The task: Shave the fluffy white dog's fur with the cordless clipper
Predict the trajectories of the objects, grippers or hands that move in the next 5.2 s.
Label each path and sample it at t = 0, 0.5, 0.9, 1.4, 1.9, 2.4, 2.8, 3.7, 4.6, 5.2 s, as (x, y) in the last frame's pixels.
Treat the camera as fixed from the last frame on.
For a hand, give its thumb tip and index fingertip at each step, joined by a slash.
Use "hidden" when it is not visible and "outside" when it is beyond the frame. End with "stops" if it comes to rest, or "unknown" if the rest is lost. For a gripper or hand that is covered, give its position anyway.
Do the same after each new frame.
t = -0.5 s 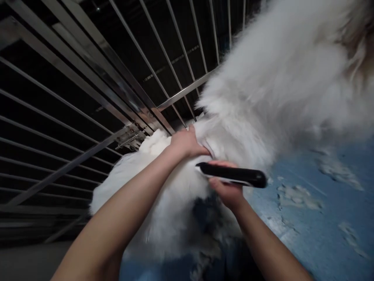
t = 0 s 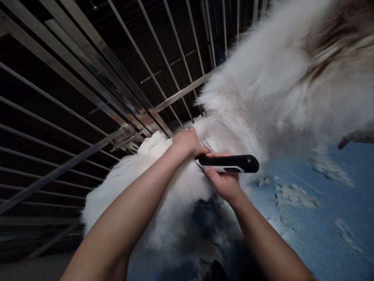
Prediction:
black and white cordless clipper: (228, 163) (233, 143) (235, 144) (226, 174) (246, 172) (237, 188) (239, 183) (222, 192) (232, 202) (228, 204)
left hand: (209, 152)/(192, 131) (212, 146)/(197, 131) (211, 146)/(197, 132) (208, 148)/(201, 132) (206, 152)/(198, 131) (208, 150)/(199, 129) (208, 146)/(198, 127) (208, 148)/(199, 129) stops
right hand: (207, 166)/(213, 157) (206, 161)/(208, 153) (209, 162)/(210, 152) (209, 178)/(214, 161) (221, 183)/(228, 166) (211, 193)/(217, 175) (210, 189)/(215, 172) (207, 195)/(207, 180) (216, 197)/(210, 186) (218, 204)/(211, 191)

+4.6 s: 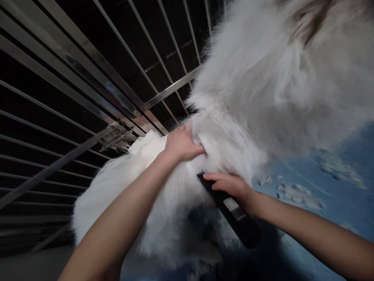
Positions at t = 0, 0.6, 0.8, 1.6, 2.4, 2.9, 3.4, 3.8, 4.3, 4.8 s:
black and white cordless clipper: (230, 210) (225, 211) (224, 210) (242, 216) (240, 190) (241, 170) (214, 140) (217, 139) (220, 147) (220, 149)
left hand: (206, 148)/(197, 127) (207, 149)/(198, 127) (207, 149)/(198, 126) (209, 148)/(200, 124) (206, 148)/(198, 126) (193, 156)/(199, 131) unknown
right hand: (212, 203)/(206, 192) (215, 209)/(207, 196) (214, 205)/(207, 196) (221, 218)/(224, 195) (205, 196)/(215, 178) (212, 177)/(219, 159) (194, 153)/(198, 148) (195, 155)/(198, 151) stops

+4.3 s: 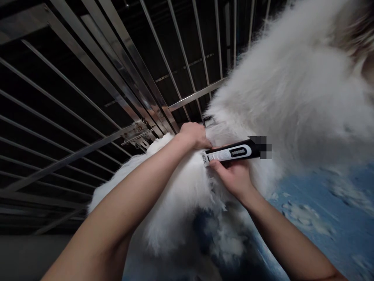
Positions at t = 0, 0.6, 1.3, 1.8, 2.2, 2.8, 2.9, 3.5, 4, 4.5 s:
black and white cordless clipper: (234, 153) (233, 155) (243, 160) (238, 174) (229, 171) (236, 165) (225, 174) (231, 170) (224, 192) (228, 191)
right hand: (210, 159)/(212, 151) (208, 161)/(211, 153) (215, 168)/(219, 157) (212, 180)/(216, 164) (212, 183)/(213, 168) (216, 180)/(216, 165) (213, 184)/(211, 169) (213, 183)/(214, 168) (209, 195)/(209, 177) (218, 206)/(213, 191)

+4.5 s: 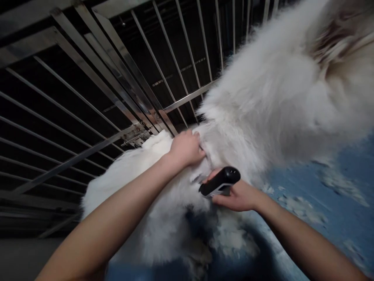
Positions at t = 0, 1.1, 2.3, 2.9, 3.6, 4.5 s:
black and white cordless clipper: (220, 181) (216, 178) (215, 162) (198, 202) (229, 188) (220, 197)
left hand: (204, 151)/(196, 138) (207, 145)/(197, 138) (209, 144)/(197, 136) (208, 146)/(197, 137) (210, 149)/(205, 130) (211, 146)/(206, 130)
right hand: (212, 195)/(206, 182) (200, 178)/(204, 164) (198, 174)/(199, 161) (192, 207)/(186, 192) (209, 186)/(217, 176) (207, 194)/(212, 184)

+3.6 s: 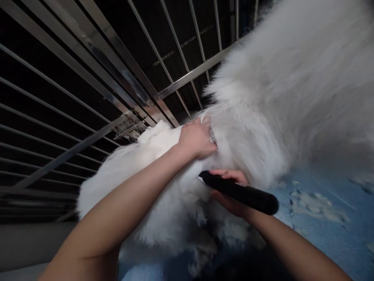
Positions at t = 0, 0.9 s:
black and white cordless clipper: (238, 193) (227, 199)
right hand: (213, 188)/(224, 177) (211, 194)/(218, 184)

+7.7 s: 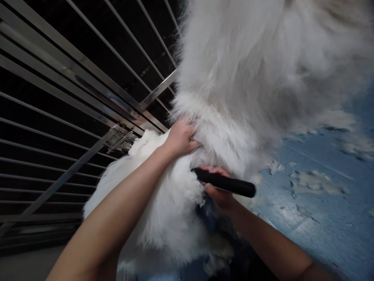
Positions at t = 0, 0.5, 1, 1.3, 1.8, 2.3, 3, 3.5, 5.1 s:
black and white cordless clipper: (224, 182) (215, 189) (229, 185) (228, 191) (220, 194) (223, 197) (223, 189) (219, 194) (237, 188)
right hand: (205, 186)/(209, 175) (200, 196)/(201, 183) (206, 187)/(211, 177) (206, 193)/(209, 181) (205, 192)/(208, 181) (209, 193)/(208, 183) (208, 191)/(204, 180) (203, 192)/(202, 182) (213, 188)/(212, 172)

